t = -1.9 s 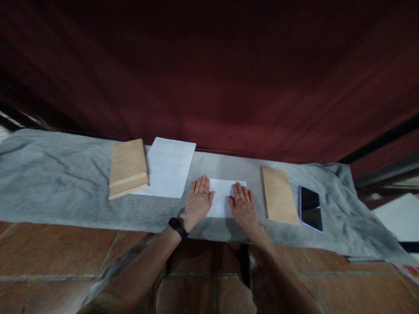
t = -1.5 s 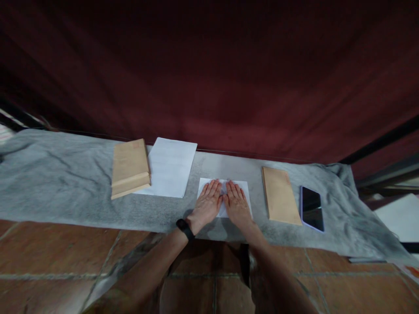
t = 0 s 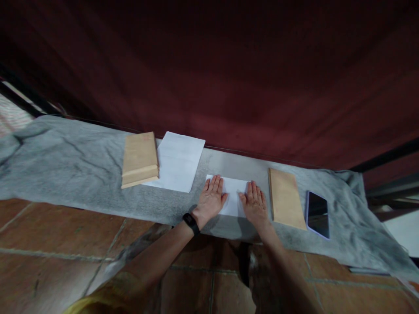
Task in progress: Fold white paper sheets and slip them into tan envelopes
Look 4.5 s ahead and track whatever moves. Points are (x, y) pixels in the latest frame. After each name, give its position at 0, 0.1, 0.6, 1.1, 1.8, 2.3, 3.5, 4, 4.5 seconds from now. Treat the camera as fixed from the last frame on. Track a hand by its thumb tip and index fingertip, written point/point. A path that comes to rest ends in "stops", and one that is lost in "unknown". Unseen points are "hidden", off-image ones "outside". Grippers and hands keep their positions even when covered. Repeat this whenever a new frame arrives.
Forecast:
folded white paper sheet: (230, 195) (230, 195) (230, 195) (230, 195) (230, 195) (229, 196) (233, 168) (234, 200) (231, 199)
left hand: (226, 194)/(222, 180) (226, 194)/(222, 180) (226, 194)/(223, 181) (225, 194)/(224, 180) (219, 191)/(213, 177) unknown
right hand: (241, 196)/(250, 184) (242, 196)/(251, 185) (235, 196)/(241, 182) (231, 197)/(234, 185) (243, 194)/(249, 183) (254, 193)/(256, 189) (261, 181)/(261, 178) (252, 186)/(251, 183) (247, 186)/(248, 178)

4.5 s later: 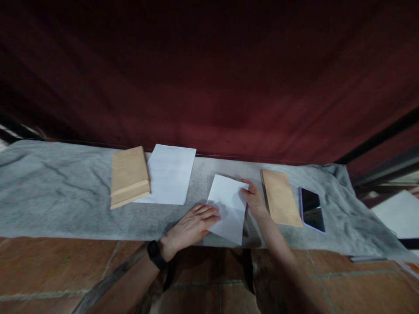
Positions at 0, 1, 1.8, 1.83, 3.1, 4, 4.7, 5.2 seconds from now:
folded white paper sheet: (227, 206) (227, 207) (227, 208) (227, 208) (228, 211) (227, 207) (227, 194) (228, 197)
left hand: (209, 228)/(222, 220) (229, 212)/(224, 193) (211, 209)/(213, 195) (211, 209)/(213, 195) (220, 237)/(228, 222) (202, 225)/(224, 213) (211, 206)/(215, 201) (212, 204)/(214, 200)
right hand: (242, 191)/(242, 182) (225, 207)/(219, 194) (241, 201)/(240, 189) (242, 202)/(241, 189) (247, 212)/(238, 202) (250, 218)/(239, 204) (245, 202)/(242, 207) (245, 203)/(245, 210)

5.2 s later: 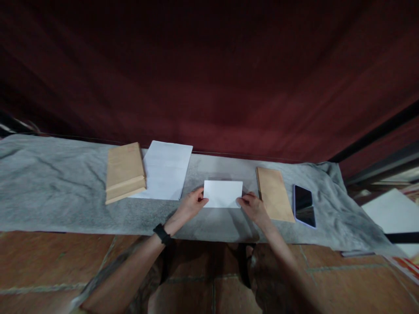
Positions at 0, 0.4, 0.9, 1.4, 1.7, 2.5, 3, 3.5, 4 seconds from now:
left hand: (207, 200)/(209, 196) (207, 198)/(204, 183) (208, 199)/(209, 190) (209, 198)/(210, 191) (205, 201)/(209, 192) (214, 200)/(216, 189) (225, 202)/(225, 189) (223, 205)/(229, 189) (219, 201)/(221, 187)
right hand: (239, 199)/(239, 206) (239, 201)/(240, 206) (241, 201)/(242, 198) (220, 204)/(221, 192) (223, 202)/(226, 189) (229, 203)/(234, 190) (232, 203)/(234, 190) (222, 198)/(220, 188) (224, 198)/(222, 187)

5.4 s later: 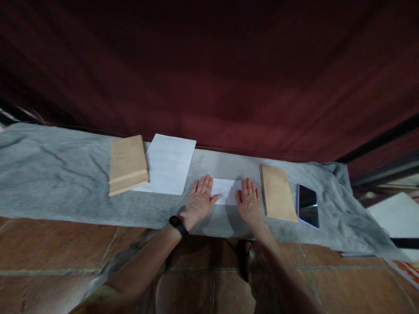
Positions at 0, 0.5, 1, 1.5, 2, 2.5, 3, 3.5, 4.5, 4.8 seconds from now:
left hand: (218, 195)/(211, 180) (217, 195)/(212, 180) (229, 199)/(223, 184) (226, 200)/(223, 185) (225, 200)/(223, 185) (224, 198)/(223, 185) (219, 195)/(219, 182) (215, 193)/(214, 181) (210, 192)/(209, 179) (219, 193)/(219, 180)
right hand: (238, 194)/(244, 181) (224, 195)/(227, 183) (226, 198)/(225, 185) (229, 197)/(232, 184) (237, 197)/(241, 184) (231, 195)/(234, 182) (226, 196)/(228, 183) (228, 196)/(231, 183) (234, 198)/(239, 185) (234, 197)/(239, 184)

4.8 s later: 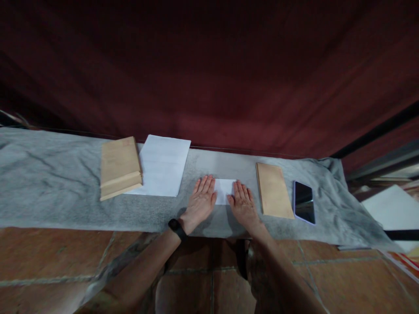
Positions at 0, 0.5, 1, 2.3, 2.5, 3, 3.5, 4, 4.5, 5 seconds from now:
right hand: (230, 197)/(235, 184) (231, 197)/(235, 184) (231, 196)/(235, 183) (229, 195)/(233, 182) (231, 196)/(236, 182) (235, 196)/(238, 183) (235, 196)/(238, 184) (222, 194)/(224, 182) (220, 196)/(222, 183) (224, 197)/(229, 183)

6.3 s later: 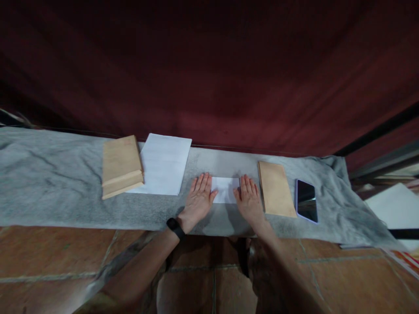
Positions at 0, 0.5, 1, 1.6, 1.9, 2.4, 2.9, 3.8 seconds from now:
left hand: (215, 192)/(211, 177) (219, 195)/(222, 182) (219, 193)/(221, 181) (217, 191)/(216, 178) (216, 191)/(213, 177) (212, 190)/(209, 177) (210, 190)/(207, 176) (222, 197)/(218, 182)
right hand: (236, 191)/(241, 178) (222, 192)/(223, 181) (223, 192)/(223, 180) (224, 192)/(229, 180) (227, 192)/(231, 179) (231, 192)/(236, 180) stops

